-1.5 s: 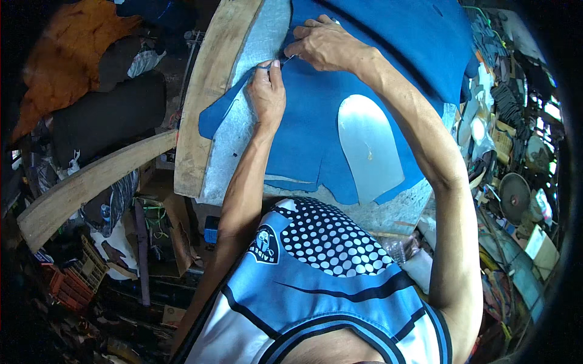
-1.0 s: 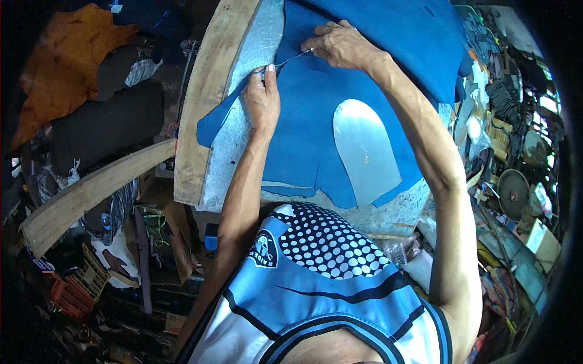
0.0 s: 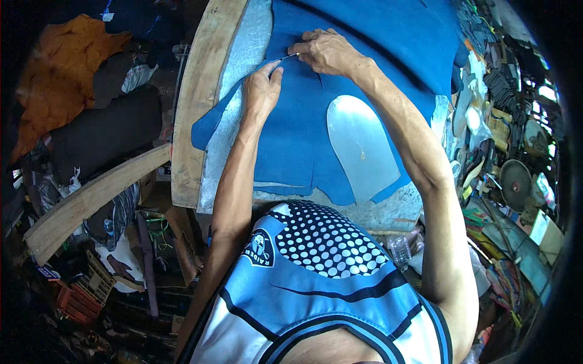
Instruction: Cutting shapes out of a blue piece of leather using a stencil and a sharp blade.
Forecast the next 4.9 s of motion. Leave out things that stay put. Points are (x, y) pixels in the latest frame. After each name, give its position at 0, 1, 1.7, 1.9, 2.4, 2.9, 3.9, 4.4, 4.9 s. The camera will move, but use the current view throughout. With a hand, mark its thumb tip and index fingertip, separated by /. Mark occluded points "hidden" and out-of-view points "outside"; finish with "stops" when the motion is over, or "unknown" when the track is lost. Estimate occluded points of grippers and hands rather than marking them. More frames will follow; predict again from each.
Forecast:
small metal cutting knife: (303, 54) (305, 59) (314, 65) (314, 67) (332, 71) (370, 148) (493, 139) (448, 164) (433, 215)
rounded blue leather piece: (288, 124) (288, 124) (288, 124) (288, 124) (283, 122) (304, 109) (498, 117) (461, 83) (461, 83)
left hand: (281, 69)/(276, 63) (280, 68)/(276, 64) (279, 66)/(278, 62) (280, 66)/(278, 61) (270, 84)/(265, 73) (285, 92)/(283, 80) (359, 116)/(358, 97) (361, 109)/(357, 86) (421, 120)/(409, 120)
right hand: (303, 57)/(289, 52) (307, 63)/(298, 55) (316, 69)/(309, 59) (318, 71)/(312, 61) (334, 77)/(331, 74) (352, 140)/(373, 124) (515, 136)/(511, 132) (468, 156)/(463, 153) (443, 215)/(443, 208)

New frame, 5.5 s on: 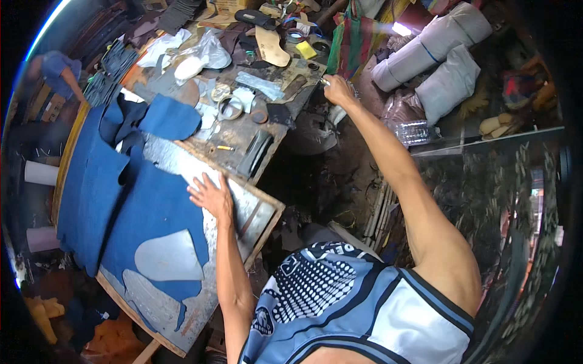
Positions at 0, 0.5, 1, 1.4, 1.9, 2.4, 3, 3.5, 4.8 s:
small metal cutting knife: (326, 83) (314, 67) (319, 66) (274, 147) (272, 152) (265, 165) (275, 147) (273, 151) (264, 168)
right hand: (327, 87)/(323, 77) (320, 71)/(318, 70) (317, 74)/(313, 68) (285, 153)/(273, 144) (278, 163)/(267, 154) (276, 166)/(264, 158) (278, 162)/(267, 153) (278, 162)/(268, 153) (273, 170)/(263, 161)

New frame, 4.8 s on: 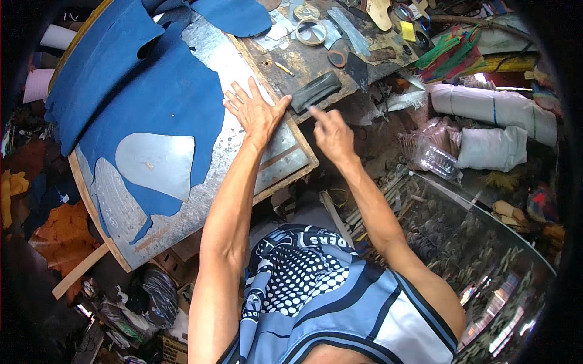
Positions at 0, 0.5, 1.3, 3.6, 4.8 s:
small metal cutting knife: (315, 113) (317, 111) (328, 104) (329, 104) (344, 99)
right hand: (324, 121)/(319, 106) (324, 120)/(320, 104) (324, 121)/(319, 104) (331, 117)/(325, 101) (339, 110)/(334, 95)

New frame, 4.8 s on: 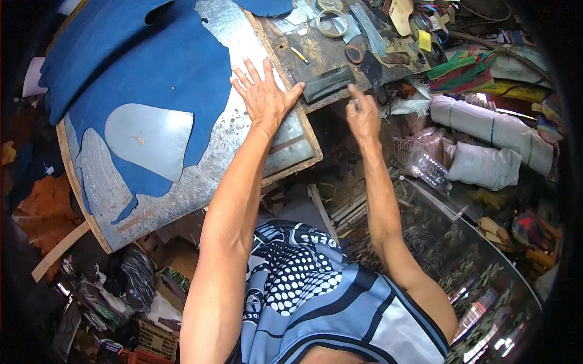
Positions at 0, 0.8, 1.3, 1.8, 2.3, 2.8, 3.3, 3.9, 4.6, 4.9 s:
small metal cutting knife: (353, 95) (343, 96) (343, 96) (334, 100) (329, 104) (327, 108) (322, 106) (337, 100) (338, 98) (331, 101)
right hand: (346, 105)/(344, 89) (340, 109)/(337, 92) (338, 110)/(336, 93) (328, 116)/(325, 98) (328, 118)/(325, 99) (327, 115)/(328, 99) (327, 108)/(328, 94) (329, 108)/(330, 95) (334, 105)/(335, 93) (330, 109)/(330, 95)

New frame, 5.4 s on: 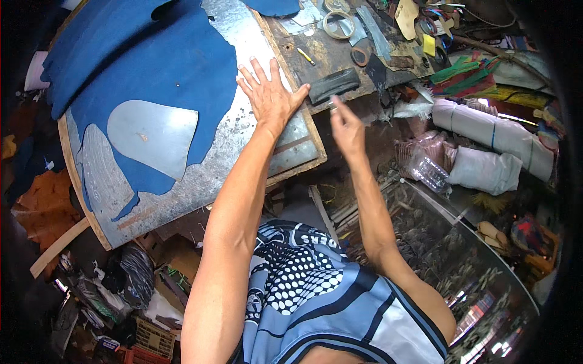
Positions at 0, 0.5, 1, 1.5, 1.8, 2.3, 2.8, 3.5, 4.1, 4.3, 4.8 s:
small metal cutting knife: (333, 105) (330, 105) (332, 103) (330, 104) (321, 109) (327, 108) (326, 106) (325, 107) (332, 102) (321, 108) (325, 107)

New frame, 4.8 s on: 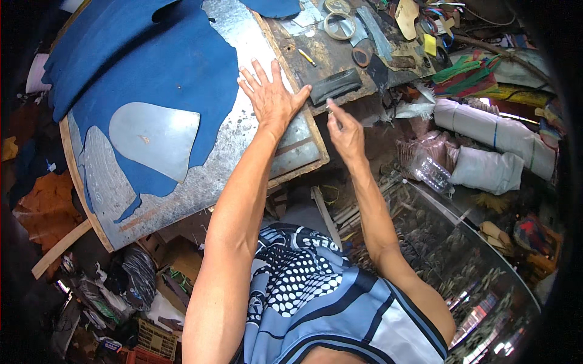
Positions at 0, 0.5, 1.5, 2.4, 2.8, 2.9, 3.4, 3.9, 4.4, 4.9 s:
small metal cutting knife: (329, 108) (330, 107) (334, 105) (374, 100) (372, 107) (354, 103) (350, 99) stops
right hand: (338, 112)/(339, 97) (338, 113)/(338, 99) (337, 112)/(338, 96) (372, 106)/(377, 92) (372, 115)/(371, 98) (362, 117)/(358, 100) (346, 117)/(341, 100) (348, 115)/(346, 96) stops

